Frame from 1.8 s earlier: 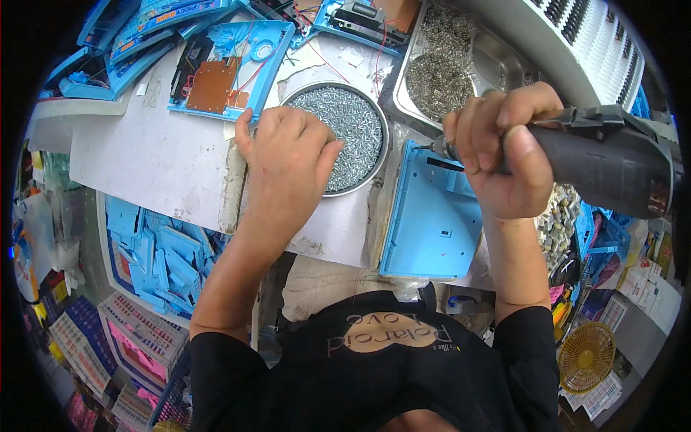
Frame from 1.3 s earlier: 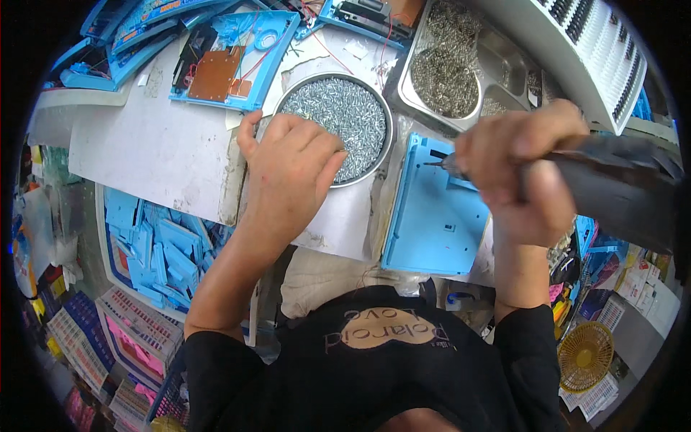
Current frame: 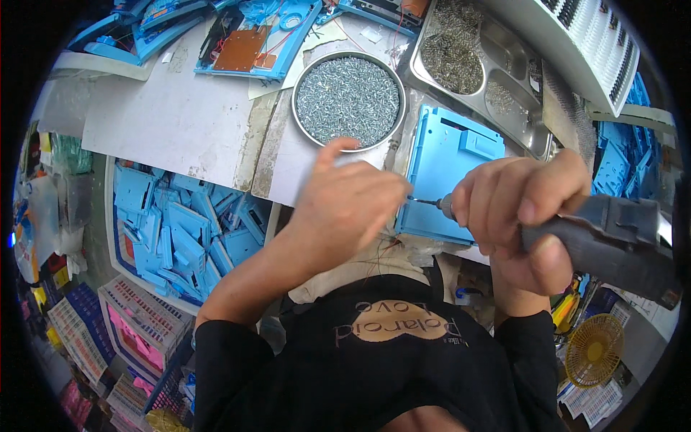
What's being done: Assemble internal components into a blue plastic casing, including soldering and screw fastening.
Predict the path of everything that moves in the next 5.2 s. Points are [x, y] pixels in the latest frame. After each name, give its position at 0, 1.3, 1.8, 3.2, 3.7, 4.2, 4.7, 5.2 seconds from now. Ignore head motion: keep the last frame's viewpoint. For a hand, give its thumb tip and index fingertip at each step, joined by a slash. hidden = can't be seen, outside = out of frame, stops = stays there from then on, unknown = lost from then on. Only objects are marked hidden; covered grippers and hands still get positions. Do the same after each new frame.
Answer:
dark grey electric screwdriver: [578, 235] [538, 297] [593, 286] [626, 240] [617, 208] [628, 91] stops
closed blue plastic casing: [451, 173] [456, 167] [454, 176] [174, 183] hidden hidden hidden hidden
open blue casing with circuit board: [257, 39] [257, 39] [257, 39] [257, 39] [257, 39] [371, 74] [459, 180] [453, 177]
left hand: [401, 201]/[396, 197] [399, 234]/[427, 204] [411, 218]/[441, 196] [159, 209]/[140, 214] [211, 130]/[186, 124] [353, 167]/[345, 152] [400, 239]/[410, 231] [402, 238]/[408, 236]
right hand: [549, 255]/[533, 198] [468, 304]/[475, 260] [541, 290]/[543, 255] [635, 244]/[631, 221] [623, 204]/[614, 171] [533, 195]/[479, 181] [485, 191]/[498, 168] [489, 171]/[500, 154]

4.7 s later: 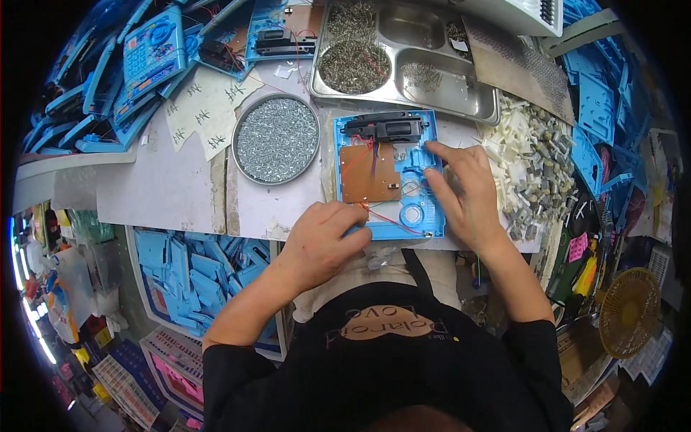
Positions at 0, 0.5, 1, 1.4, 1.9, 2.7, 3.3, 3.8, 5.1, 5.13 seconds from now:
left hand: [359, 246]/[361, 237] [354, 246]/[358, 242] [411, 220]/[408, 191] [418, 205]/[415, 182] [381, 265]/[382, 255] [345, 247]/[346, 238] [341, 251]/[344, 241] [343, 249]/[349, 235] [433, 75]/[429, 72] [434, 76]/[430, 73]
right hand: [426, 176]/[432, 149] [433, 154]/[438, 132] [445, 161]/[459, 134] [445, 161]/[452, 131] [395, 247]/[394, 217] [383, 245]/[383, 224] unknown

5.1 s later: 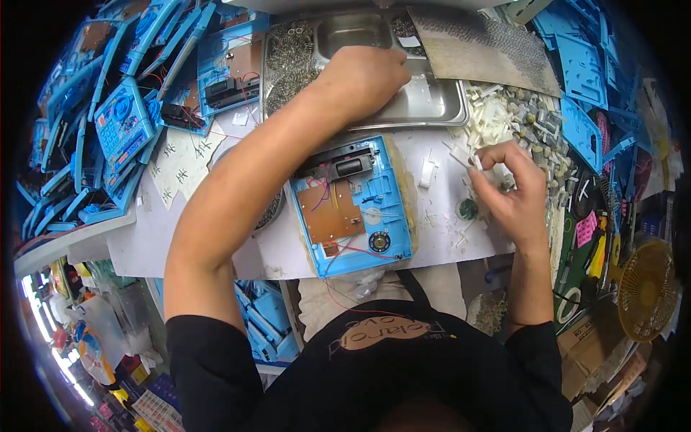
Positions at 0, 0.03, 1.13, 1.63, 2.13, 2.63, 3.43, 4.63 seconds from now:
white plastic latch piece: [476, 163] [476, 165] [473, 216] [429, 200] [454, 105] [440, 160] [394, 274] [406, 219]
small metal spring: hidden hidden [412, 205] [387, 225] [409, 143] [408, 161] hidden [389, 218]
left hand: [390, 83]/[386, 80] [392, 82]/[388, 80] [403, 208]/[404, 195] [398, 229]/[392, 211] [411, 154]/[405, 144] [405, 173]/[396, 179] [384, 278]/[390, 281] [346, 216]/[342, 212]
right hand: [475, 171]/[487, 164] [475, 173]/[487, 166] [463, 221]/[469, 192] [414, 217]/[411, 188] [440, 121]/[439, 105] [428, 167]/[427, 145] [415, 280]/[395, 260] [427, 226]/[420, 209]

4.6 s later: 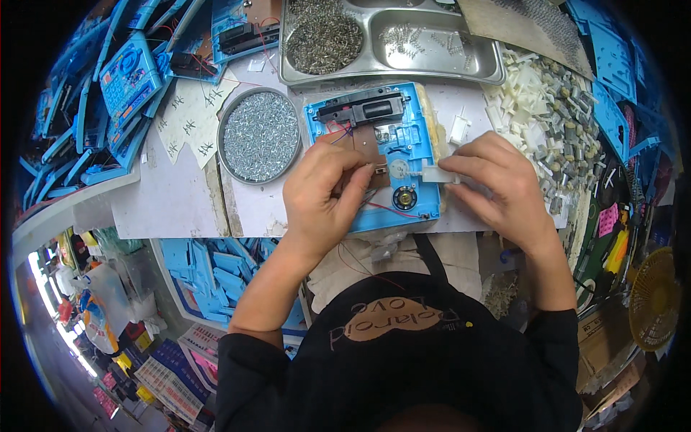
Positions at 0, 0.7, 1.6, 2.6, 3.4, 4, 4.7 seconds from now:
white plastic latch piece: [436, 174] [404, 169] hidden [411, 169] stops
small silver motor: hidden hidden [526, 143] [548, 168] [509, 176] [459, 202] [440, 205]
left hand: [367, 169]/[363, 163] [374, 163]/[370, 159] [475, 178]/[473, 151] [491, 8]/outside [527, 141]/[544, 134] [428, 224]/[431, 209] [423, 222]/[420, 199]
right hand: [456, 187]/[451, 166] [425, 177]/[416, 161] [527, 159]/[539, 140] [530, 184]/[552, 148] [516, 187]/[510, 159] [460, 225]/[448, 177] [436, 220]/[433, 169]

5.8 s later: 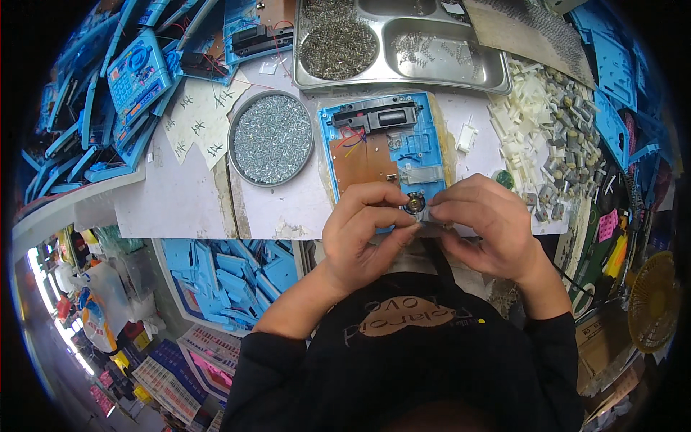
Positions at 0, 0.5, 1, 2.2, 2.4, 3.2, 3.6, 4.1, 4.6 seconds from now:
small silver motor: [428, 215] [452, 144] [424, 144] hidden hidden hidden hidden [421, 142] [421, 142]
left hand: [410, 226]/[404, 218] [422, 206]/[423, 169] [341, 173]/[325, 159] [323, 144]/[318, 143] [323, 147]/[316, 143] [394, 148]/[396, 139] [400, 145]/[404, 138] [397, 145]/[396, 141] [394, 142]/[400, 134]
right hand: [444, 229]/[436, 209] [457, 158]/[456, 131] [437, 154]/[432, 134] [399, 150]/[400, 143] [415, 145]/[419, 141] [420, 143]/[424, 136] [427, 149]/[427, 141] [578, 187]/[583, 176] [621, 222]/[618, 216]

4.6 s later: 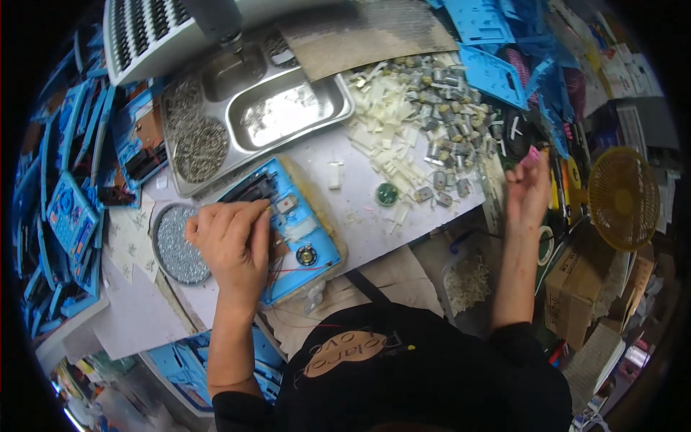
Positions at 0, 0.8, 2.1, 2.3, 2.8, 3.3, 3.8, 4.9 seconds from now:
black soldering iron: hidden [402, 220] [375, 236] [381, 233] [382, 226] stops
left hand: [267, 213]/[267, 205] [283, 220]/[278, 213] unknown
right hand: [541, 156]/[536, 152] [386, 225]/[389, 198] [359, 236]/[358, 222] [364, 234]/[365, 218] [367, 227]/[370, 211] [366, 226]/[368, 207] [363, 225]/[367, 204] [356, 222]/[356, 204]

